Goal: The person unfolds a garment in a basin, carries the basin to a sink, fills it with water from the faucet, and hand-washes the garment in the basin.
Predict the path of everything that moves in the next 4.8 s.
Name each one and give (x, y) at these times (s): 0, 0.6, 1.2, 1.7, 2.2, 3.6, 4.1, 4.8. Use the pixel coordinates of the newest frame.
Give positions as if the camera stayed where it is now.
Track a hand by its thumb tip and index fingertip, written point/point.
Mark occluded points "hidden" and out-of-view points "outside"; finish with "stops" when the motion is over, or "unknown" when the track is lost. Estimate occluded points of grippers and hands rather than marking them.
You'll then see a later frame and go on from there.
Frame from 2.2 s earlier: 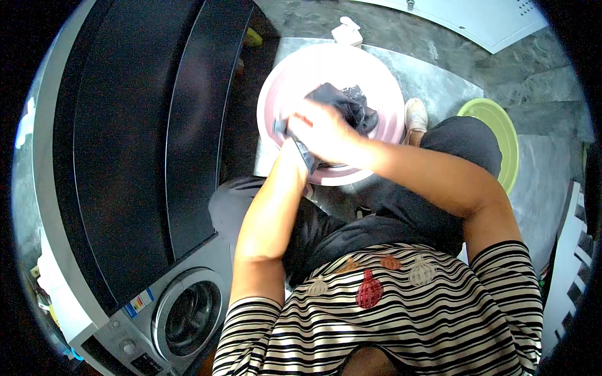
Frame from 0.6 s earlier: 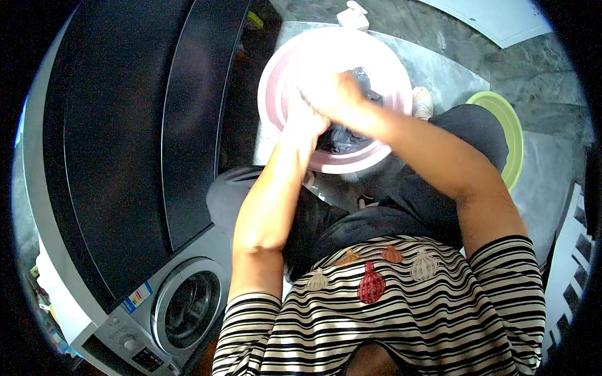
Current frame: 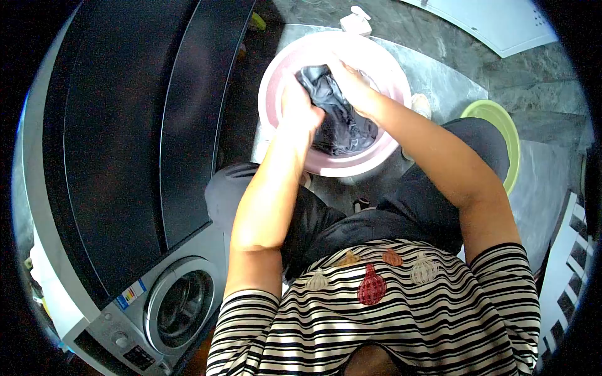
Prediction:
dark grey garment: (339, 115) (346, 97) (353, 98) (345, 123) (342, 105) (348, 99) (331, 106) (343, 132)
left hand: (293, 64)/(316, 60) (313, 83)/(313, 84) (301, 82)/(315, 83) (330, 83)/(347, 87) (325, 100)/(320, 95) (307, 89)/(324, 87) (274, 75)/(292, 71) (320, 83)/(337, 84)
right hand: (319, 63)/(315, 64) (371, 32)/(364, 23) (301, 119)/(304, 110) (327, 71)/(331, 73) (344, 50)/(336, 48) (291, 127)/(297, 122) (324, 64)/(320, 63) (313, 104)/(318, 98)

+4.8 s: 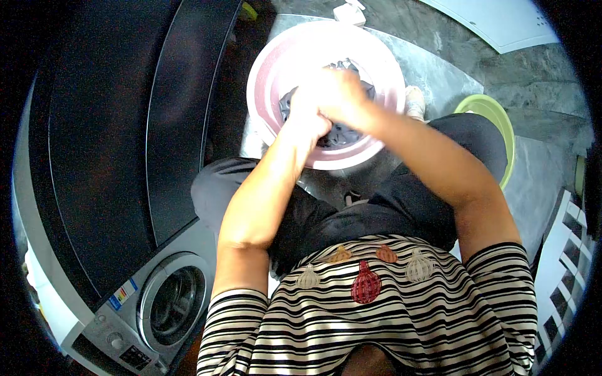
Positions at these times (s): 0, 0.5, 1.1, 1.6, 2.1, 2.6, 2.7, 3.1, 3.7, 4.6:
dark grey garment: (337, 122) (341, 113) (328, 104) (342, 95) (339, 109) (321, 89) (319, 88) (320, 81) (322, 83) (337, 115)
left hand: (314, 71)/(332, 73) (314, 62)/(343, 65) (259, 69)/(282, 54) (291, 76)/(311, 74) (308, 65)/(335, 65) (241, 58)/(256, 55) (234, 61)/(253, 58) (228, 64)/(258, 58) (271, 65)/(276, 56) (301, 60)/(326, 57)
right hand: (307, 93)/(312, 87) (318, 50)/(318, 49) (319, 62)/(312, 56) (287, 120)/(285, 108) (323, 53)/(326, 53) (356, 33)/(355, 48) (358, 38)/(355, 48) (360, 24)/(347, 28) (347, 27)/(335, 27) (307, 69)/(310, 64)

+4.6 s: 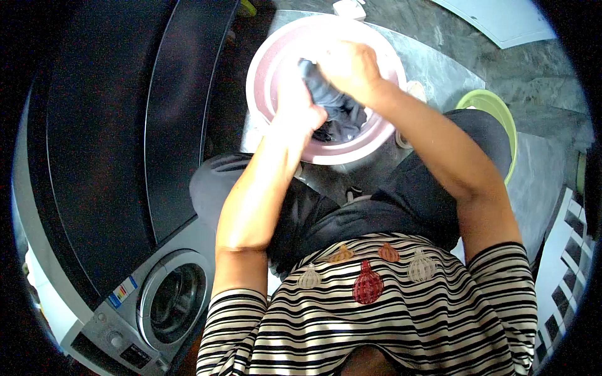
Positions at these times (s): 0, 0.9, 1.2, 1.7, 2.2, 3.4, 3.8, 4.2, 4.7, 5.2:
dark grey garment: (337, 108) (334, 98) (329, 97) (328, 99) (329, 112) (330, 88) (333, 105) (315, 88) (333, 99) (322, 106)
left hand: (299, 53)/(324, 50) (289, 50)/(309, 55) (301, 68)/(292, 57) (293, 59)/(300, 57) (319, 72)/(333, 74) (306, 66)/(287, 61) (314, 81)/(311, 82) (296, 67)/(312, 70) (298, 66)/(309, 62) (280, 71)/(299, 64)
right hand: (305, 61)/(308, 57) (329, 63)/(334, 66) (311, 54)/(308, 46) (313, 67)/(313, 59) (320, 66)/(326, 71) (341, 65)/(346, 63) (332, 80)/(325, 67) (294, 104)/(296, 99) (329, 50)/(332, 54) (317, 80)/(313, 78)

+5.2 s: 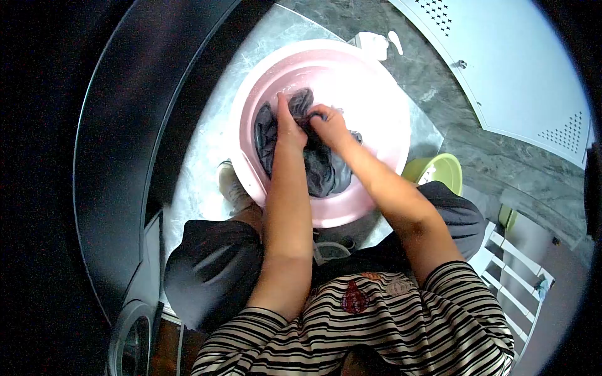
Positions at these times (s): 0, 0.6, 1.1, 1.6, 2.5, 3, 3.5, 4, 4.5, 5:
dark grey garment: (314, 152) (320, 143) (315, 154) (322, 149) (313, 147) (312, 142) (311, 157) (302, 147) (323, 175) (315, 168)
left hand: (277, 93)/(298, 91) (286, 94)/(305, 89) (280, 94)/(307, 96) (303, 93)/(320, 95) (303, 112)/(320, 114) (280, 108)/(295, 101) (283, 118)/(305, 109) (293, 130)/(303, 126) (310, 162)/(309, 158) (304, 178)/(293, 169)
right hand: (315, 118)/(309, 114) (342, 87)/(340, 83) (302, 125)/(307, 120) (331, 89)/(332, 95) (314, 105)/(321, 109) (331, 124)/(325, 111) (320, 147)/(322, 139) (321, 147)/(316, 145) (335, 172)/(332, 166) (342, 193)/(335, 185)

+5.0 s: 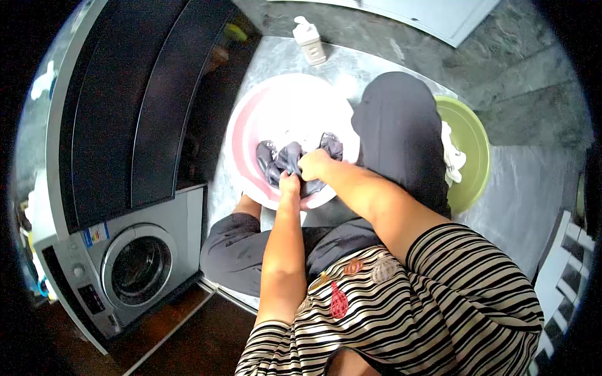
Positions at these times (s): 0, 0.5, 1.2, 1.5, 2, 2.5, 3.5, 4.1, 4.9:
dark grey garment: (294, 160) (301, 170) (304, 157) (302, 161) (302, 161) (301, 158) (306, 167) (301, 169) (285, 160)
left hand: (295, 172)/(291, 168) (277, 168)/(275, 163) (268, 145)/(265, 147) (255, 146)/(274, 149) (263, 138)/(282, 128) (251, 150)/(271, 150) (253, 152)/(272, 152) (277, 145)/(288, 141) (221, 159)/(234, 150)
right hand: (308, 174)/(308, 170) (300, 141)/(302, 132) (309, 124)/(309, 113) (270, 176)/(271, 175) (288, 120)/(293, 122) (296, 137)/(288, 131) (306, 149)/(295, 140) (271, 150)/(277, 150) (302, 152)/(300, 144)

